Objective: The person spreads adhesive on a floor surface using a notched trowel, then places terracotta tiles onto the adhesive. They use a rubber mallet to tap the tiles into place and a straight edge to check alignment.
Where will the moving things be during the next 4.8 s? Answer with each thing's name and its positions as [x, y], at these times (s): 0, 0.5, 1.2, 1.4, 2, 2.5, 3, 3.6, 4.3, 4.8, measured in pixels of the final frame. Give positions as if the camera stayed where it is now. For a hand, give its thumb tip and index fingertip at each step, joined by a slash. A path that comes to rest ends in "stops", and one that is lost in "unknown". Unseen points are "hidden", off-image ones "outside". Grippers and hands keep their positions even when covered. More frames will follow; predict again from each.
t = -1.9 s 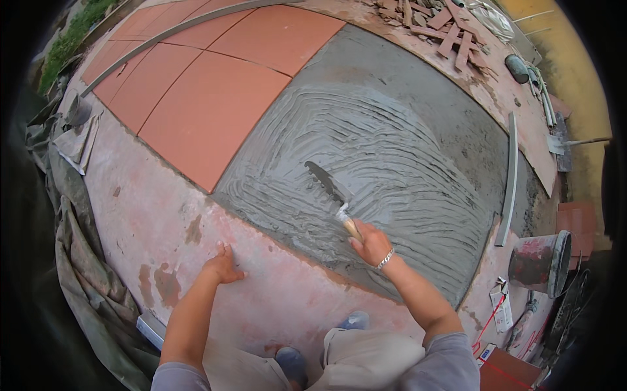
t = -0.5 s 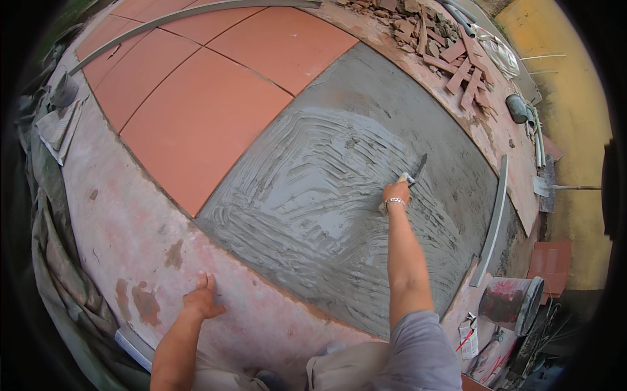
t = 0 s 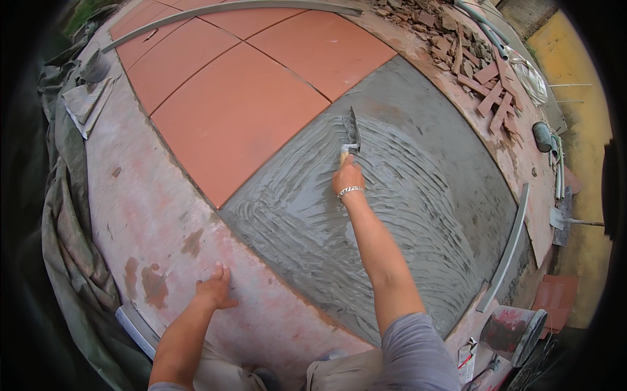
notched trowel with wooden handle: [351, 142] [321, 174] [275, 242] [311, 274] [361, 324] [319, 309] [377, 319] [323, 367] hidden hidden
left hand: [237, 306]/[224, 268] [239, 303]/[227, 266] [238, 301]/[228, 264] [234, 299]/[225, 262] [233, 295]/[221, 256] [234, 296]/[220, 257] [228, 290]/[214, 253] [236, 285]/[224, 255] [299, 320]/[289, 285] [330, 335]/[320, 300]
right hand: [339, 171]/[351, 159] [335, 209]/[336, 187] [324, 257]/[308, 240] [359, 281]/[343, 266] [366, 327]/[369, 308] [321, 314]/[318, 294] [343, 318]/[348, 314] [303, 360]/[307, 351] outside outside

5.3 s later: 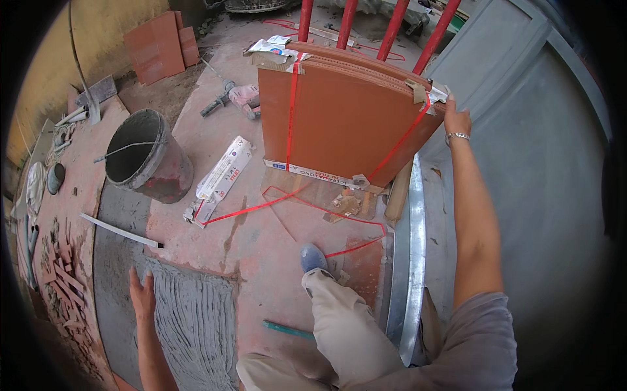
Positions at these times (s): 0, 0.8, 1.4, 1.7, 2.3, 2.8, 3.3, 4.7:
large square terracotta tile: [343, 122] [351, 117] [329, 156] [323, 148] [311, 167] [308, 170] [309, 175] [310, 178]
stack of terracotta tiles: [346, 112] [350, 136] [331, 159] [326, 154] [316, 170] [293, 138] stops
white printed cardboard corner protector: [276, 57] [275, 67] [263, 113] [264, 120] [254, 93] [243, 89] stops
torn brown cardboard corner protector: [427, 95] [424, 85] [427, 117] [420, 114] hidden hidden hidden [321, 46]
red plastic packing strap: [292, 112] [284, 126] [286, 168] [293, 173] [318, 206] [314, 191] [317, 198] [317, 199]
red plastic packing strap: [400, 143] [433, 149] [403, 183] hidden hidden hidden hidden hidden
left hand: [147, 272]/[133, 267] [267, 69]/[259, 81] [247, 120]/[238, 130] [250, 127]/[238, 134] [256, 132]/[243, 138] [254, 136]/[239, 139] [255, 138]/[240, 143] [253, 133]/[239, 138]
right hand: [449, 94]/[463, 110] [443, 128]/[440, 139] [447, 184]/[449, 188] [450, 188]/[450, 193] [291, 151]/[300, 158] [291, 153]/[291, 154] [289, 158]/[303, 163] [289, 160]/[299, 160]

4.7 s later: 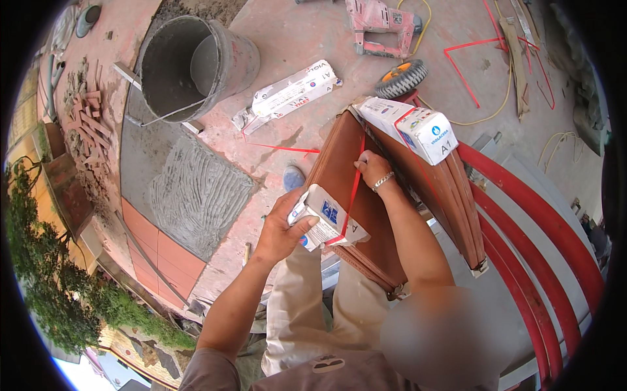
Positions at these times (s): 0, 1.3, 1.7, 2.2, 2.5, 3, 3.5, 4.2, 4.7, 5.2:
large square terracotta tile: [351, 210] [360, 216] [358, 214] [357, 214] [357, 215] [358, 215] [359, 214] [359, 215] [359, 213] [360, 222]
stack of terracotta tiles: [356, 203] [365, 208] [363, 207] [361, 207] [361, 208] [362, 208] [363, 208] [362, 208] [362, 206] [365, 214]
torn brown cardboard corner protector: [399, 291] [400, 286] [400, 280] [399, 279] [400, 278] [403, 280] [404, 279] [403, 278] [403, 277] [397, 295]
red plastic packing strap: [355, 186] [350, 198] stops
red plastic packing strap: hidden hidden [408, 250] [408, 241] [408, 241] [409, 239] [410, 238] [409, 236] [411, 242] [416, 268]
right hand: [354, 162]/[363, 165] [413, 210]/[412, 214] [411, 238]/[411, 240] [408, 239]/[408, 235] [407, 239]/[407, 234] [406, 231]/[410, 232] [411, 225]/[415, 228] [411, 225]/[412, 229] [409, 211]/[404, 221] [403, 282]/[411, 271]

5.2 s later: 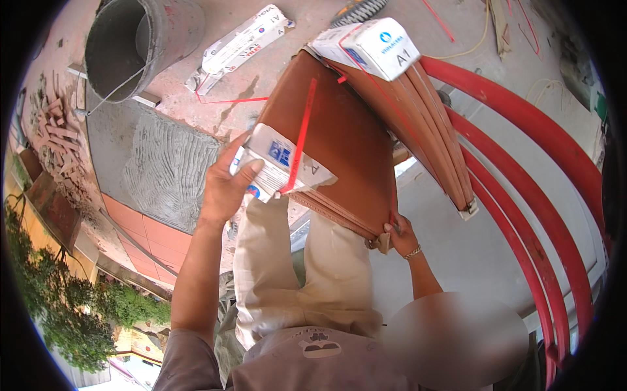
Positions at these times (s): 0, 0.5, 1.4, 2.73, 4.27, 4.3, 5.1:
large square terracotta tile: [326, 164] [325, 164] [362, 171] [382, 151] [365, 141] [360, 143] [171, 332]
stack of terracotta tiles: [331, 154] [333, 151] [358, 152] [389, 140] [253, 179] stops
white printed cardboard corner protector: [277, 164] [218, 113] outside stops
red plastic packing strap: [304, 135] [224, 145] [247, 149] [294, 110] [269, 142] stops
red plastic packing strap: [394, 210] [391, 199] [389, 255] [344, 144] [344, 144] [344, 144] hidden
small terracotta tile offcut: hidden hidden hidden hidden [255, 258] [252, 258] [239, 293]
left hand: [260, 165]/[251, 138] [192, 108]/[200, 101] [294, 120]/[281, 99] [332, 78]/[305, 59] [245, 276]/[244, 273] [246, 278]/[245, 275] [212, 274]/[209, 259]
right hand: [386, 226]/[394, 214] [384, 244]/[399, 221] [383, 253]/[389, 245] [435, 209]/[430, 204] [397, 179]/[397, 163] [398, 179]/[397, 164] [212, 381]/[205, 377]

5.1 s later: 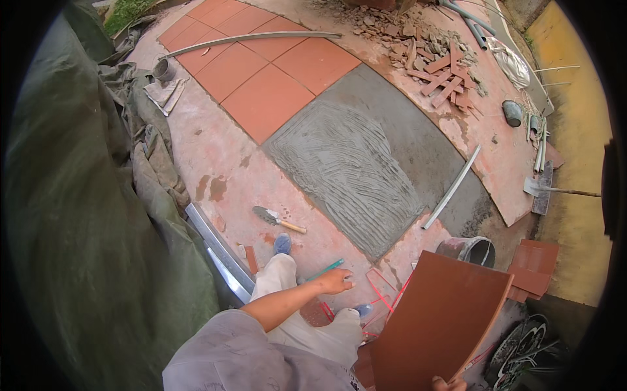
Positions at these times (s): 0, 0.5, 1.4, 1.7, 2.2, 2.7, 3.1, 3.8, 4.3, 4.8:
large square terracotta tile: [441, 323] [420, 191] [319, 163] [324, 159] [324, 158] [322, 157] [323, 157] [322, 158] [322, 160] [317, 153]
left hand: [354, 286]/[351, 274] [288, 151]/[297, 162] [278, 128]/[277, 134] [285, 129]/[283, 134] [285, 131]/[283, 134] [285, 129]/[283, 133] [285, 129]/[282, 132] [284, 131]/[281, 131] [280, 142]/[289, 126] [277, 141]/[288, 125]
right hand: [434, 378]/[445, 372] [495, 292]/[502, 267] [348, 193]/[344, 198] [349, 187]/[344, 191] [349, 186]/[346, 190] [348, 186]/[344, 190] [348, 185]/[345, 193] [347, 186]/[350, 198] [345, 188]/[349, 202] [341, 183]/[347, 190]

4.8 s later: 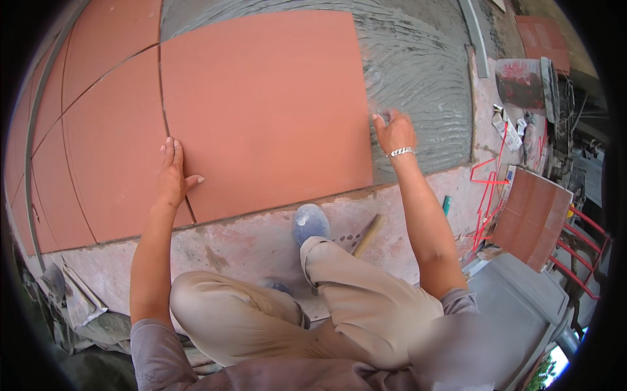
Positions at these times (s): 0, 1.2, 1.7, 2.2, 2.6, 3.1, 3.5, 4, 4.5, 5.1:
rubber mallet with teal handle: [447, 205] [443, 216] [423, 225] [413, 160] [360, 141] [367, 147] [381, 153] [361, 185] [353, 200] [355, 200]
left hand: [198, 180]/[176, 140] [190, 179]/[171, 139] [192, 178]/[171, 138] [203, 183]/[179, 139] [206, 183]/[183, 139] [207, 179]/[182, 137] [205, 205]/[185, 157] [203, 207]/[182, 157] [200, 207]/[179, 158] [252, 213]/[256, 160]
right hand: [375, 119]/[387, 118] [440, 212]/[443, 223] [432, 218]/[426, 225] [417, 199]/[424, 178] [388, 174]/[389, 148] [387, 179]/[388, 158] [389, 187]/[393, 194] [369, 216]/[374, 219] [355, 226]/[362, 230] [359, 226]/[367, 229]

